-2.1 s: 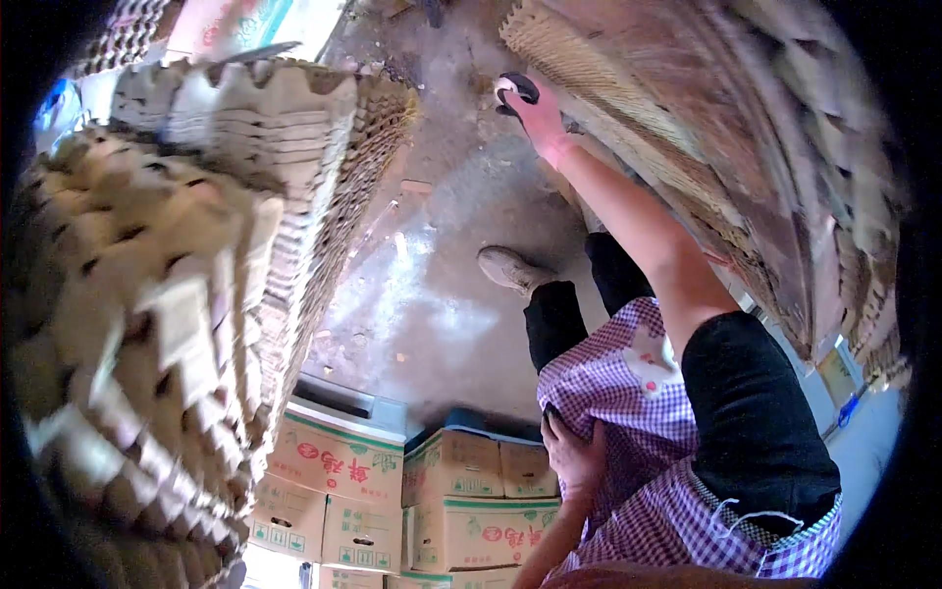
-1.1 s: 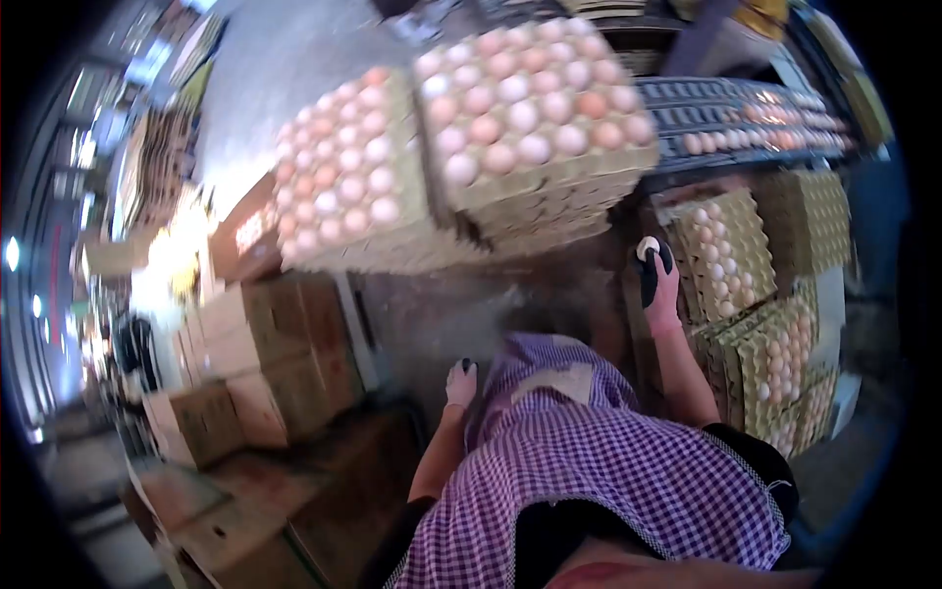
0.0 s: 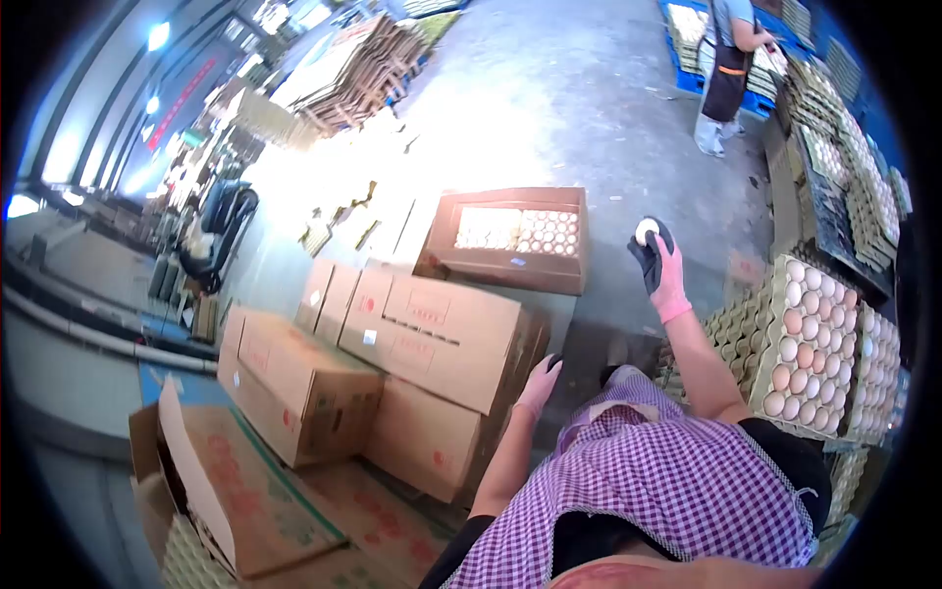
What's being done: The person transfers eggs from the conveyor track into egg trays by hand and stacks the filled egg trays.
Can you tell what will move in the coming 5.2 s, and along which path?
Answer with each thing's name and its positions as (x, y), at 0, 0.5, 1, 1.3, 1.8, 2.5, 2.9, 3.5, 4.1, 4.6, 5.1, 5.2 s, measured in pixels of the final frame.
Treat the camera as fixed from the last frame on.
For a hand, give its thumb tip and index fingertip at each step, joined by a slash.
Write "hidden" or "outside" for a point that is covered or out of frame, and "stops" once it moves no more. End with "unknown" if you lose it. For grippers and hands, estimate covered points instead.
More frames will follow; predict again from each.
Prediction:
white egg: (648, 231) (713, 124) (805, 135) (816, 115) (816, 70) hidden hidden hidden hidden hidden hidden hidden
left hand: (560, 364)/(558, 355) (567, 283)/(564, 287) (617, 159)/(615, 166) (664, 99)/(664, 106) (697, 98)/(693, 105) (746, 105)/(743, 107) (713, 250)/(711, 259) (592, 421)/(591, 425) (690, 520)/(692, 512) (749, 481)/(749, 473) (806, 502)/(810, 488) (822, 501)/(831, 488)
right hand: (654, 235)/(647, 221) (717, 123)/(717, 120) (805, 132)/(807, 136) (816, 113)/(818, 116) (815, 67)/(824, 76) (664, 224)/(653, 234) (634, 213)/(626, 225) (580, 306)/(567, 307) (572, 514)/(565, 515) outside (802, 554)/(804, 553) (830, 524)/(836, 522)

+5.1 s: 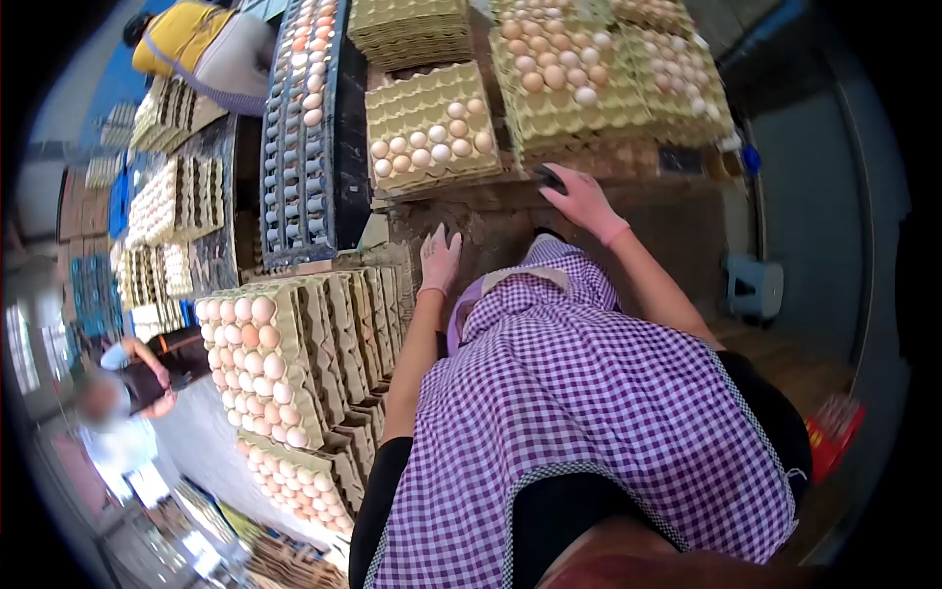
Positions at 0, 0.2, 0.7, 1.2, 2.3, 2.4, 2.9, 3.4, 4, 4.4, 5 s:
cream egg: (380, 149) (380, 149) (380, 149) (380, 149) (380, 148) (356, 146) (309, 145) (311, 133) stops
pale beige egg: (418, 138) (418, 138) (422, 139) (426, 139) hidden hidden hidden (313, 168) (316, 153) stops
white egg: (456, 110) (456, 110) (462, 113) (470, 114) (407, 118) (402, 118) (345, 102) (300, 92) stops
white egg: (440, 153) (440, 153) (440, 153) (440, 153) (440, 153) (440, 153) (440, 153) (440, 153) (440, 153) (450, 153) (433, 122)
left hand: (458, 238)/(441, 228) (445, 195)/(422, 181) (433, 153)/(427, 137) (431, 147)/(431, 132) (381, 149)/(371, 155) (358, 151)/(348, 156) (319, 152)/(300, 156) (340, 149)/(322, 145) (391, 165)/(379, 151) (442, 156)/(437, 143) (436, 127)/(417, 113)
right hand: (544, 195)/(546, 171) (476, 128)/(469, 105) (469, 117)/(461, 104) (476, 108)/(468, 107) (416, 142)/(408, 132) (396, 134)/(391, 119) (306, 112)/(300, 101) (359, 74)/(354, 60) (439, 123)/(438, 116) (477, 135)/(475, 121) (503, 108)/(491, 97)

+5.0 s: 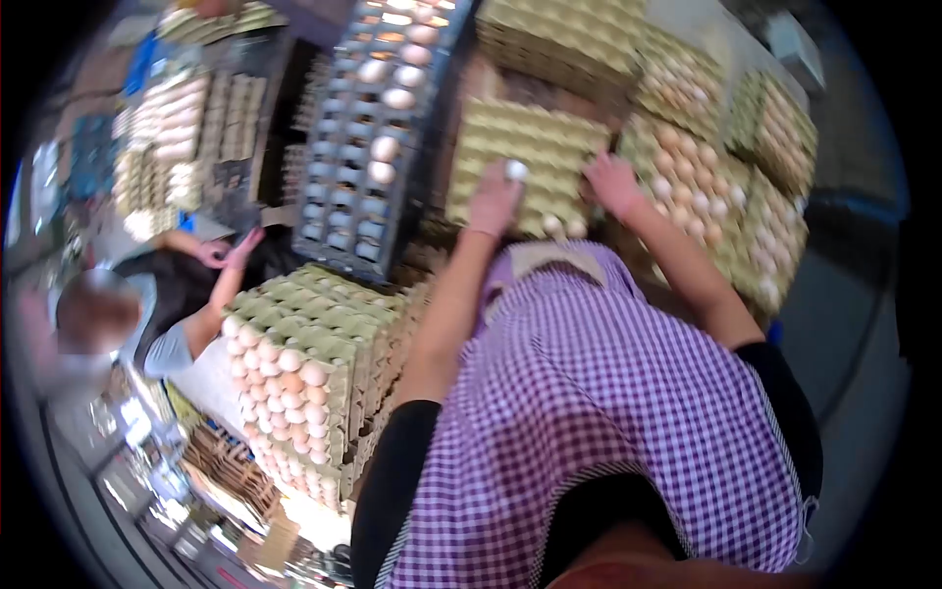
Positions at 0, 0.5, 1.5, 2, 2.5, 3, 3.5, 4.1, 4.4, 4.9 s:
green cardboard egg tray: (530, 166) (530, 166) (530, 166) (530, 166) (530, 166) (530, 166) (530, 166) (533, 171) (515, 180) (519, 165)
white egg: (515, 171) (517, 167) (517, 167) (517, 167) (563, 167) (569, 225) (702, 242) hidden hidden hidden
cream egg: (552, 224) (551, 224) (419, 177) (352, 158) (343, 182) hidden hidden hidden hidden hidden
light brown egg: (582, 181) (583, 181) (354, 124) hidden hidden hidden hidden hidden hidden hidden
left hand: (518, 183)/(502, 159) (548, 231)/(542, 211) (508, 196)/(489, 184) (358, 159)/(336, 165) (485, 226)/(480, 201) (486, 211)/(485, 187) (640, 238)/(647, 202) (619, 225)/(616, 195) (506, 227)/(466, 226) (473, 206)/(478, 200)
right hand: (591, 186)/(583, 166) (589, 190)/(589, 171) (340, 121)/(333, 103) (488, 131)/(488, 110) (563, 158)/(555, 154) (569, 227)/(578, 220) (715, 252)/(715, 230) (781, 203)/(788, 185) (755, 177)/(765, 159) (644, 243)/(661, 201)

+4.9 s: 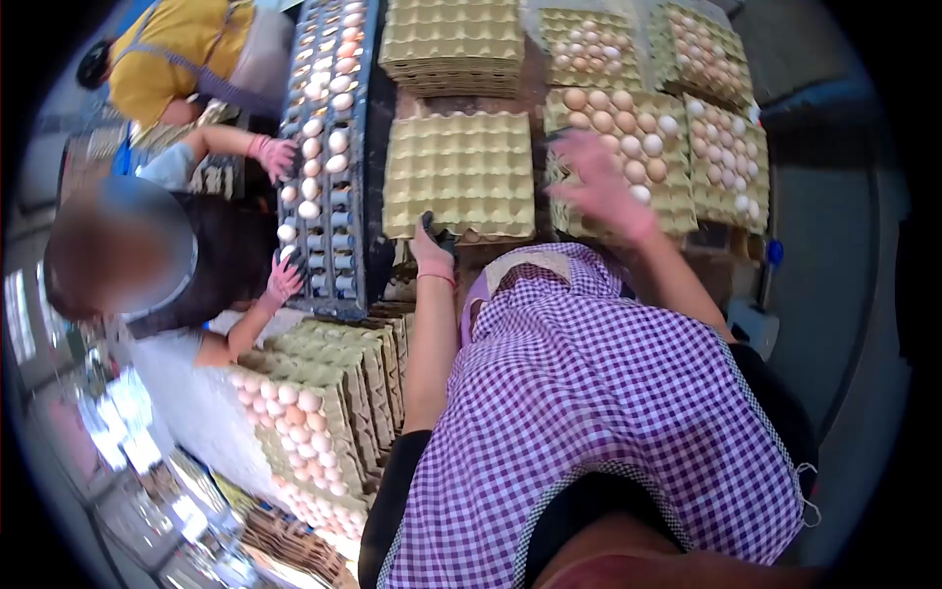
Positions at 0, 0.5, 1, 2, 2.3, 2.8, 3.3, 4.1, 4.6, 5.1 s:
green cardboard egg tray: (459, 174) (429, 183) outside (438, 42) (438, 42) hidden hidden hidden hidden hidden
stack of filled egg trays: hidden hidden hidden (346, 520) (346, 520) (351, 514) (338, 488) hidden hidden (493, 547)
left hand: (421, 217)/(425, 211) (335, 178)/(345, 162) (392, 224)/(394, 215) (463, 414)/(458, 403) (469, 504)/(464, 487) (417, 524)/(412, 503) (384, 523)/(372, 502) unknown
right hand: (553, 189)/(554, 148) (497, 261)/(458, 227) (488, 25)/outside (426, 153)/(413, 133) (419, 488)/(403, 487) (298, 535)/(296, 524) (285, 479)/(284, 462) unknown

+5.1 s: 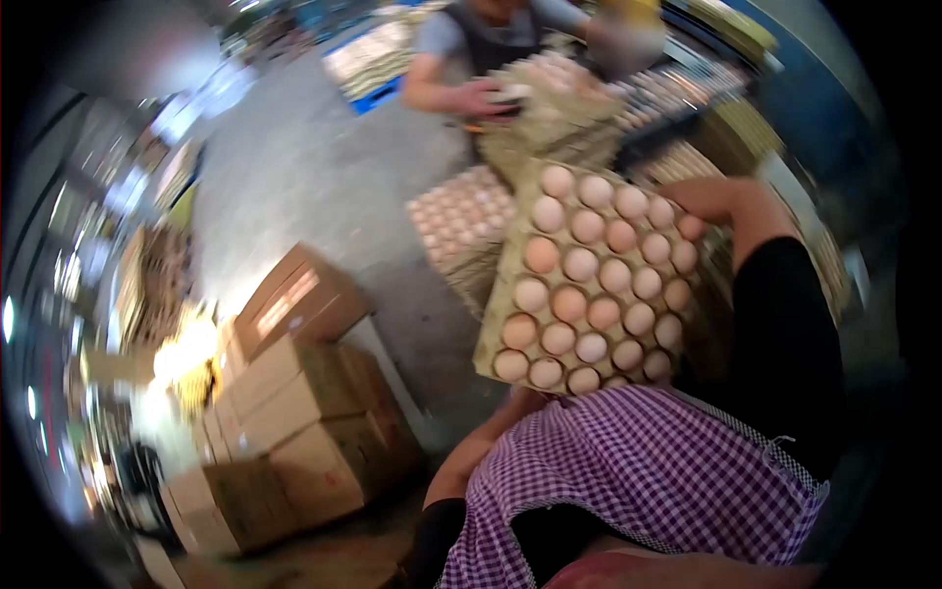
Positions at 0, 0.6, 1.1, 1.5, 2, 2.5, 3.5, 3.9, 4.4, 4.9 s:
stack of filled egg trays: (596, 283) (627, 281) (626, 265) (626, 251) (637, 279) (579, 197) stops
brown egg: (690, 227) (690, 227) (690, 227) (690, 227) (690, 227) (690, 227) (690, 227) (690, 227) (748, 277) (669, 422)
pale pink egg: hidden hidden hidden hidden (695, 219) (695, 219) (674, 197) (666, 190) (676, 257) (679, 336)
pale pink egg: hidden hidden hidden hidden (708, 276) (708, 276) (702, 271) (734, 294) (710, 339) (686, 376)
right hand: (656, 191)/(648, 208) (697, 247)/(700, 261) (704, 252)/(696, 258) (711, 244)/(704, 260) (661, 223)/(658, 230) (719, 224)/(718, 209) (697, 267)/(713, 260) (749, 275)/(755, 259) (737, 283)/(762, 280) (656, 423)/(676, 434)

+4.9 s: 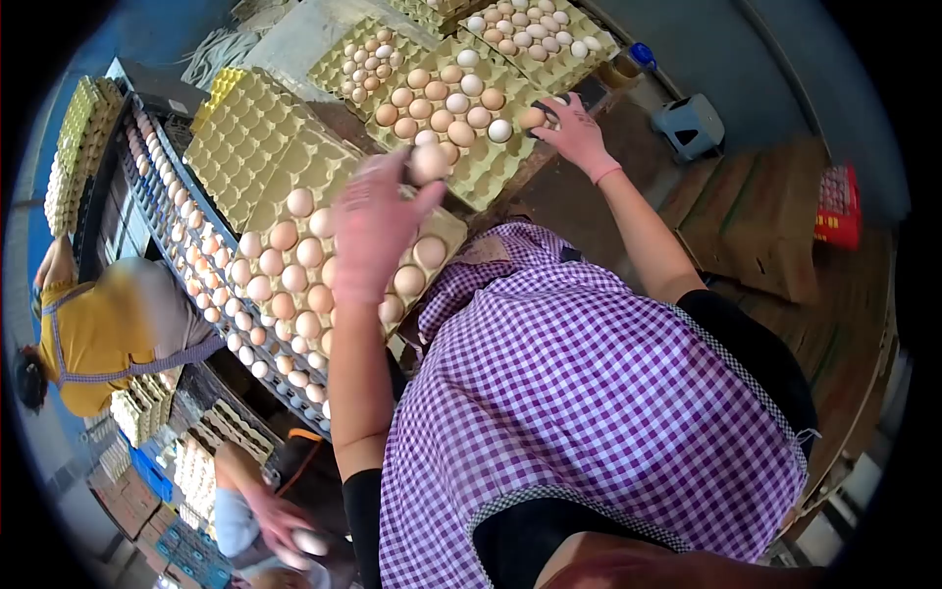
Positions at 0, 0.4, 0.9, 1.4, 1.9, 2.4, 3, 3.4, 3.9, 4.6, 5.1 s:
brown egg: (533, 119) (490, 155) (471, 166) hidden hidden hidden hidden hidden hidden hidden hidden
pale pink egg: (428, 159) (412, 196) (382, 243) (344, 311) hidden hidden hidden hidden hidden hidden hidden
pale pink egg: (473, 118) (506, 129) hidden hidden hidden hidden hidden hidden hidden hidden hidden
white egg: (396, 176) (396, 176) (396, 176) (396, 176) (396, 176) (396, 176) (327, 264) (326, 266) (273, 249) (300, 213) (342, 254)
pale pink egg: (299, 309) (299, 309) (299, 309) (299, 309) (299, 309) (299, 309) (299, 309) (303, 305) (289, 402) (328, 433) (259, 352)
left hand: (434, 185)/(404, 152) (453, 210)/(442, 205) (424, 219)/(402, 208) (383, 382)/(372, 357) (317, 435)/(307, 424) (293, 376)/(270, 386) (285, 398)/(267, 395) (302, 334)/(282, 326) (278, 431)/(268, 415) (297, 439)/(294, 424) (275, 366)/(260, 357)
right hand: (535, 133)/(542, 102) (504, 153)/(494, 131) (458, 139)/(444, 114) (351, 215)/(321, 195) (286, 294)/(261, 281) (305, 312)/(278, 300) (308, 301)/(282, 289) (312, 308)/(292, 300) (225, 303)/(224, 297) (238, 271)/(229, 271) (280, 305)/(265, 304)

